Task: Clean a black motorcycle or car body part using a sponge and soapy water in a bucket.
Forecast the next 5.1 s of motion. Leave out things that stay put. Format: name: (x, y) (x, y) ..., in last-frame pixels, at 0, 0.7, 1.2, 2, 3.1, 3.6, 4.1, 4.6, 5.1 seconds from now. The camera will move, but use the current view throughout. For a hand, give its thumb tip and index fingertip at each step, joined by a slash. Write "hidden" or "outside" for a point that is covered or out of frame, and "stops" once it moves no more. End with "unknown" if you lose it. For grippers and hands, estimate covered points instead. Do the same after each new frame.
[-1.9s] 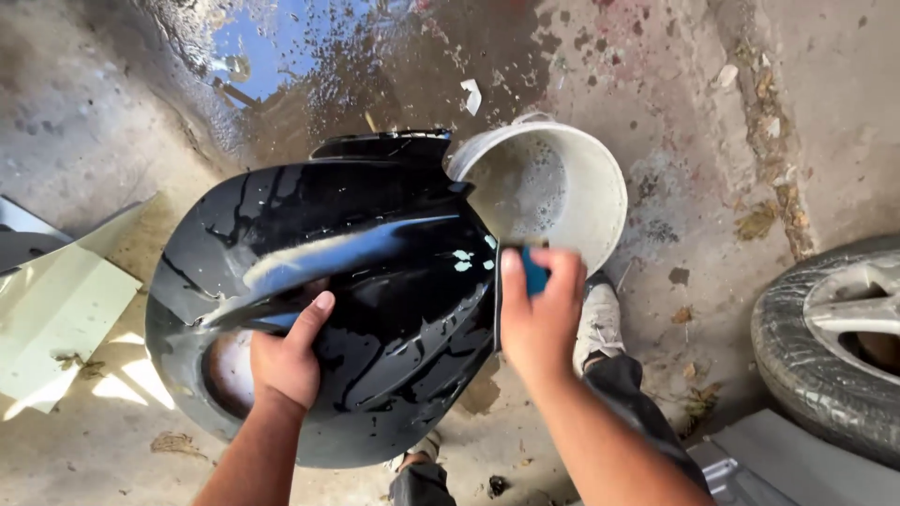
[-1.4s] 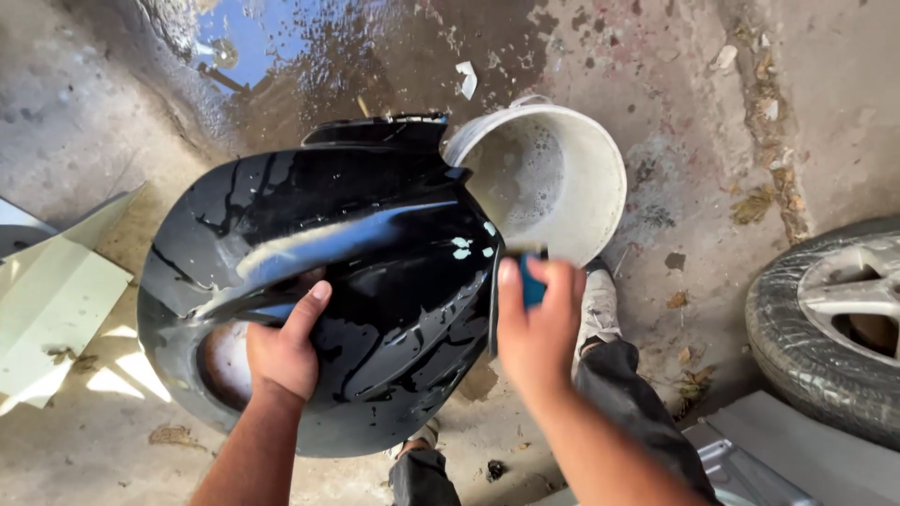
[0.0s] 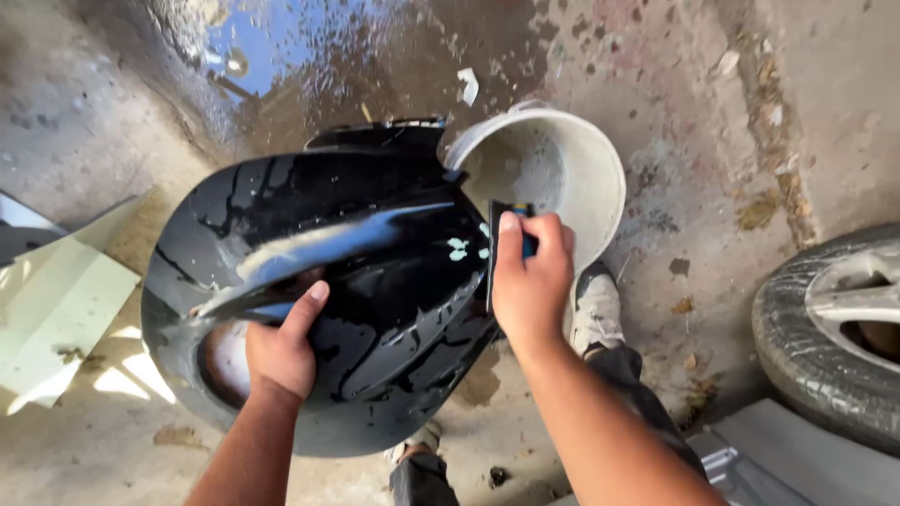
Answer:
blue and yellow sponge with black sandpaper: (510, 245) (509, 278) (506, 234) (508, 259) (503, 289) (507, 252) (508, 257) (506, 286) (504, 254)
left hand: (333, 278)/(309, 278) (328, 275)/(309, 279) (329, 282)/(305, 281) (314, 292)/(306, 280) (326, 277)/(302, 275) (330, 276)/(310, 278) (331, 282)/(310, 280) (310, 289)/(306, 271) (309, 298)/(307, 279)
right hand: (502, 216)/(515, 230) (495, 254)/(506, 265) (500, 207)/(509, 222) (502, 241)/(510, 251) (489, 267)/(499, 281) (505, 223)/(511, 253) (503, 224)/(510, 252) (499, 273)/(511, 281) (499, 241)/(510, 254)

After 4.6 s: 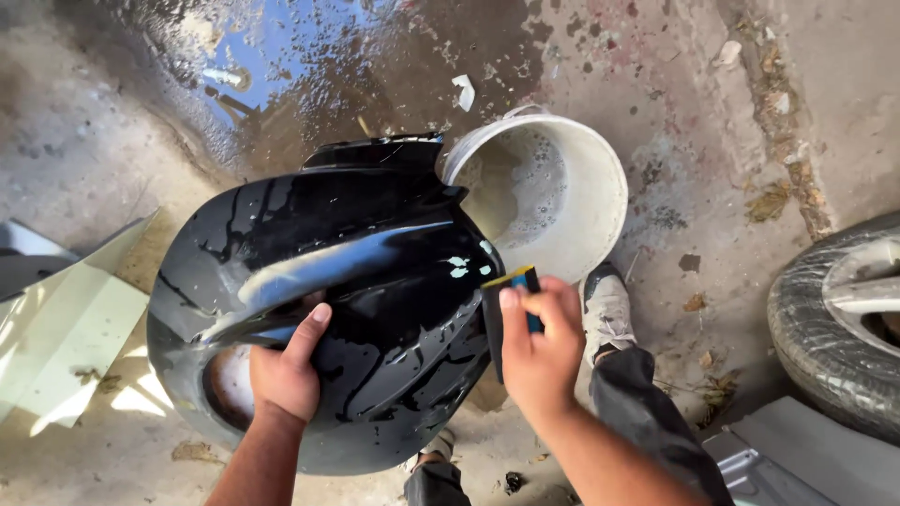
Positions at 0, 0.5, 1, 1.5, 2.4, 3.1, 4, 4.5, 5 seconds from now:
blue and yellow sponge with black sandpaper: (512, 312) (509, 280) (512, 286) (503, 314) (502, 310) (511, 275) (505, 264) (531, 342) (525, 355)
left hand: (318, 316)/(314, 298) (317, 325)/(315, 306) (319, 325)/(315, 308) (317, 319)/(311, 303) (313, 313)/(303, 295) (317, 321)/(307, 301) (314, 313)/(308, 297) (306, 315)/(301, 293) (299, 319)/(290, 290)
right hand: (505, 299)/(517, 308) (504, 267)/(516, 281) (509, 262)/(516, 280) (499, 303)/(511, 311) (499, 298)/(510, 308) (508, 253)/(517, 265) (499, 255)/(510, 263) (501, 394)/(521, 255) (499, 392)/(505, 280)

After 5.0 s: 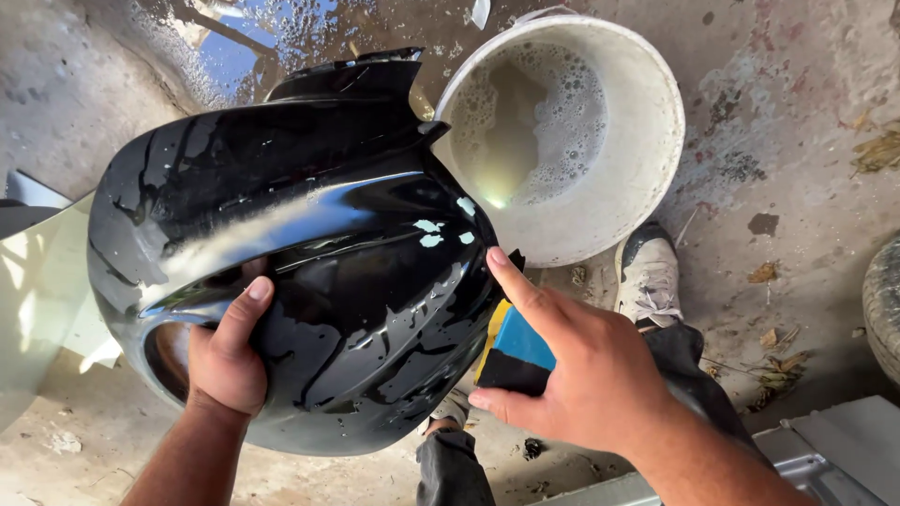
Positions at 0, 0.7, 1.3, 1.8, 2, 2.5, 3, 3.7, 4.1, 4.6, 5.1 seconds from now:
black motorcycle tank cover: (284, 267) (289, 257) (274, 261) (283, 265) (290, 262) (315, 272) stops
blue and yellow sponge with black sandpaper: (517, 351) (525, 347) (521, 384) (516, 332) (527, 347) (554, 161) (564, 166) (528, 182) (508, 175) (481, 179) (502, 168)
left hand: (250, 294)/(249, 259) (248, 298)/(250, 261) (221, 307)/(228, 273) (235, 311)/(244, 288) (245, 305)/(252, 280) (319, 268)/(307, 262) (335, 257)/(325, 263) (343, 238)/(335, 257) (345, 253)/(338, 276) (348, 242)/(340, 274) (347, 248)/(343, 267)
right hand: (485, 394)/(495, 254) (487, 387)/(503, 249) (480, 429)/(488, 297) (482, 379)/(491, 223) (501, 378)/(495, 251) (535, 193)/(583, 133) (562, 138)/(564, 130) (489, 203)/(535, 134) (473, 194)/(510, 117) (452, 198)/(473, 120) (471, 189)/(500, 111)

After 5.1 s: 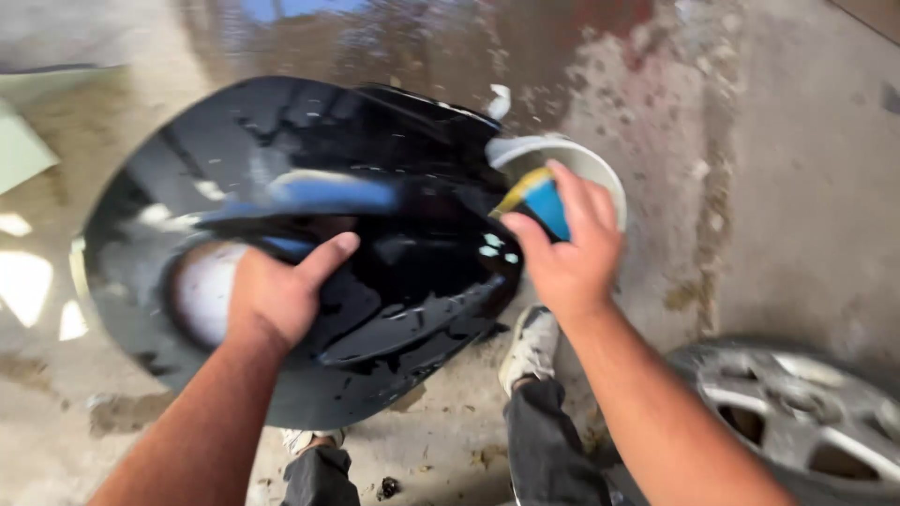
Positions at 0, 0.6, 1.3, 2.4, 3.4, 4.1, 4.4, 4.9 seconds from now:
black motorcycle tank cover: (307, 246) (310, 231) (308, 221) (311, 229) (306, 230) (309, 228) (306, 234) (312, 238)
blue and yellow sponge with black sandpaper: (536, 208) (549, 205) (541, 231) (534, 196) (516, 239) (522, 245) (510, 253) (525, 244)
left hand: (363, 229)/(325, 246) (367, 220)/(323, 235) (359, 217)/(318, 227) (363, 221)/(322, 241) (364, 216)/(322, 231) (363, 220)/(320, 240) stops
right hand: (500, 215)/(552, 164) (512, 210)/(572, 170) (516, 235)/(556, 196) (542, 181)/(549, 158) (470, 254)/(544, 194) (460, 275)/(544, 209) (442, 290)/(542, 211) (456, 281)/(542, 201)

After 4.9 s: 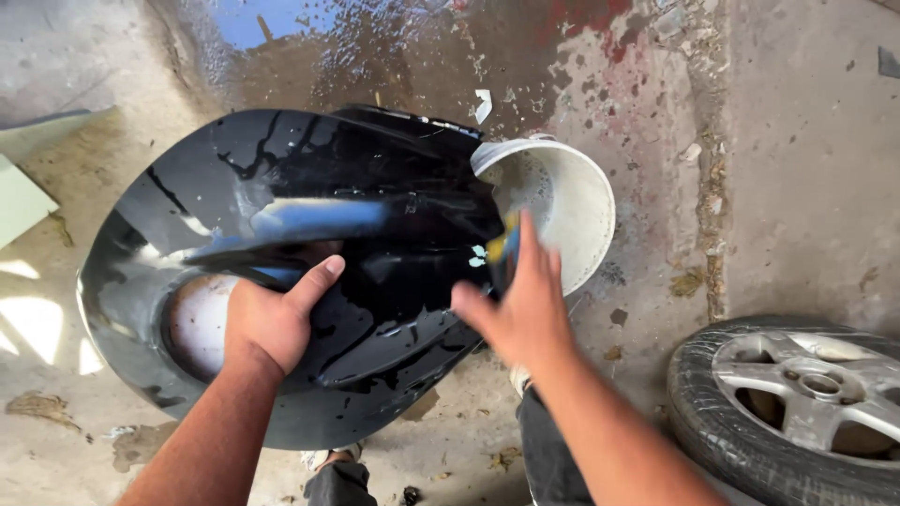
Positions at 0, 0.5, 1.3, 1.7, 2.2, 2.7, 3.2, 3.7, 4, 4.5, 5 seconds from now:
blue and yellow sponge with black sandpaper: (506, 256) (502, 241) (537, 248) (520, 262) (538, 251) (558, 242) (543, 289) (510, 301) (516, 279) (466, 218) (515, 239)
left hand: (346, 255)/(312, 272) (333, 271)/(300, 273) (262, 279)/(251, 255) (261, 278)/(253, 254) (271, 284)/(265, 264) (305, 279)/(281, 260) (308, 274)/(281, 260) (308, 278)/(279, 263) (317, 278)/(284, 263) (316, 281)/(285, 272) (337, 269)/(306, 271)
right hand: (441, 299)/(520, 212) (439, 290)/(514, 202) (536, 253)/(528, 206) (562, 226)/(507, 221) (579, 199)/(514, 201) (551, 243)/(564, 200) (556, 304)/(565, 279) (502, 332)/(522, 325) (510, 321)/(522, 294) (462, 229)/(473, 218) (497, 262)/(512, 217)

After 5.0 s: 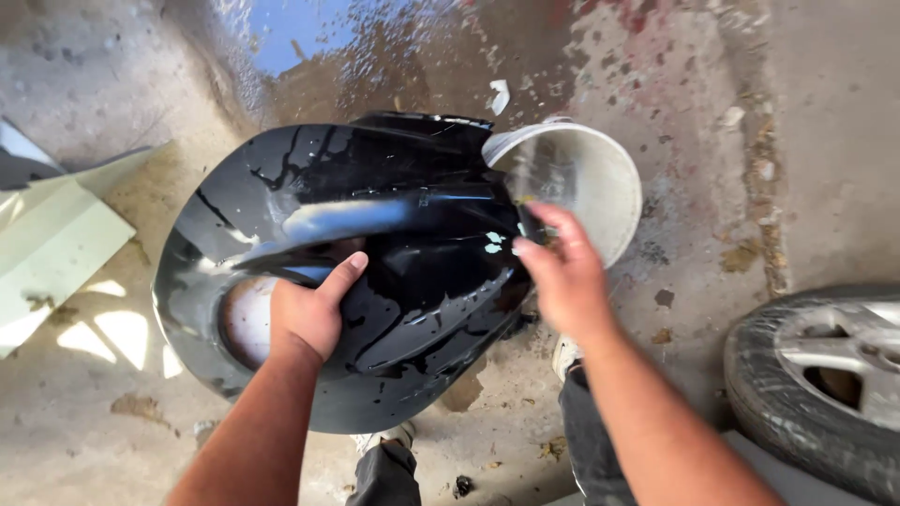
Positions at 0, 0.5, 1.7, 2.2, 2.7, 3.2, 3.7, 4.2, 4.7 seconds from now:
blue and yellow sponge with black sandpaper: (532, 225) (531, 209) (529, 224) (552, 245) (568, 242) (557, 234) (552, 233) (573, 243) (550, 208)
left hand: (369, 260)/(344, 266) (380, 259)/(352, 269) (376, 265)/(343, 290) (379, 257)/(348, 266) (388, 259)/(353, 289) (391, 254)/(358, 284) (393, 253)/(359, 281) (390, 255)/(359, 283) (383, 241)/(356, 253)
right hand: (515, 247)/(528, 204) (516, 221)/(535, 199) (515, 235)/(531, 210) (518, 246)/(569, 215) (541, 238)/(581, 209) (521, 253)/(579, 191) (524, 252)/(562, 201) (553, 242)/(590, 210) (532, 214)/(567, 181)

